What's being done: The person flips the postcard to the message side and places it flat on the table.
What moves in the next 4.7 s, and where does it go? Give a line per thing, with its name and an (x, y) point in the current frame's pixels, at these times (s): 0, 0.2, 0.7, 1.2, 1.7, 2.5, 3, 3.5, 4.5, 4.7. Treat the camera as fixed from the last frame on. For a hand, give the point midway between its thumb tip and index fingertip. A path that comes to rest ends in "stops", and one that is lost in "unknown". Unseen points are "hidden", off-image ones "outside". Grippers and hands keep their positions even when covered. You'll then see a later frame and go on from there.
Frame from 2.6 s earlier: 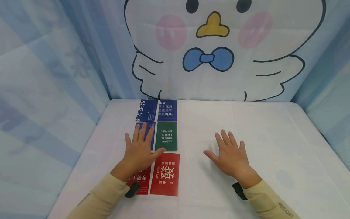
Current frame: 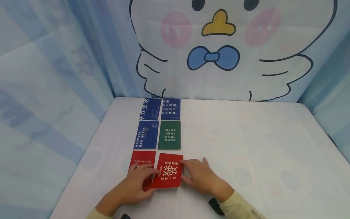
red postcard with large 發 character: (168, 170) (168, 170) (167, 168) (167, 163) (169, 162) (169, 163) (169, 169) (169, 172) stops
left hand: (160, 182) (159, 181) (158, 168) (157, 158) (156, 154) (158, 159) (160, 165) (161, 167) stops
right hand: (182, 169) (181, 169) (180, 166) (180, 162) (183, 158) (182, 159) (181, 164) (180, 167) (179, 170) (179, 170)

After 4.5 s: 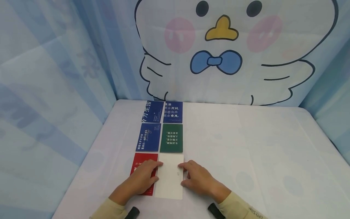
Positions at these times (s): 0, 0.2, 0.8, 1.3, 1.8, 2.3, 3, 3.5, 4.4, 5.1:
left hand: (163, 172) (163, 172) (162, 172) (162, 173) (160, 174) (160, 174) (163, 152) (171, 143) stops
right hand: (181, 173) (181, 173) (181, 172) (181, 173) (181, 172) (181, 172) (187, 152) (184, 143) stops

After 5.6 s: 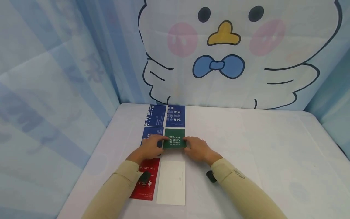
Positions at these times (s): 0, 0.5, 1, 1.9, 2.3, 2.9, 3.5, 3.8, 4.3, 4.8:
green postcard: (174, 139) (175, 138) (174, 131) (175, 135) (174, 138) (174, 140) (175, 142) stops
left hand: (168, 144) (167, 138) (165, 128) (166, 130) (167, 133) (168, 135) (169, 137) (169, 138) stops
right hand: (185, 142) (187, 138) (189, 132) (185, 131) (184, 134) (184, 136) (185, 138) (185, 139) (185, 140) (183, 142)

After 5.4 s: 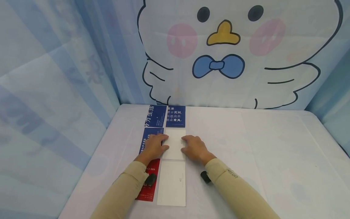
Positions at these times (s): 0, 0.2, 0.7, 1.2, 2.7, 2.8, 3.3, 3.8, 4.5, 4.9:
left hand: (169, 141) (169, 141) (168, 141) (168, 141) (172, 119) (172, 119) (173, 120) (172, 121) stops
right hand: (183, 143) (183, 143) (183, 143) (183, 144) (183, 118) (182, 118) (181, 120) (181, 121) (183, 119) (184, 117)

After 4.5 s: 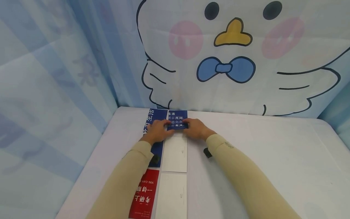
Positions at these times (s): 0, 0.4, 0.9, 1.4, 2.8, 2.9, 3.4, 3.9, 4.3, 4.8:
left hand: (173, 126) (171, 126) (170, 122) (170, 115) (173, 114) (173, 115) (172, 119) (171, 122) (171, 123) (171, 125)
right hand: (185, 125) (187, 123) (188, 120) (189, 114) (188, 113) (187, 115) (188, 118) (187, 121) (187, 122) (186, 125)

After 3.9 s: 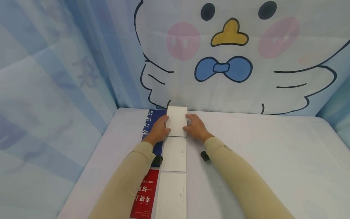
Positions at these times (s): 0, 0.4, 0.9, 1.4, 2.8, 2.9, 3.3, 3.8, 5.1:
left hand: (170, 122) (170, 123) (170, 125) (170, 126) (166, 151) (165, 156) (155, 174) (142, 190) (137, 200)
right hand: (186, 121) (186, 122) (185, 125) (184, 125) (180, 149) (177, 155) (164, 174) (155, 190) (152, 192)

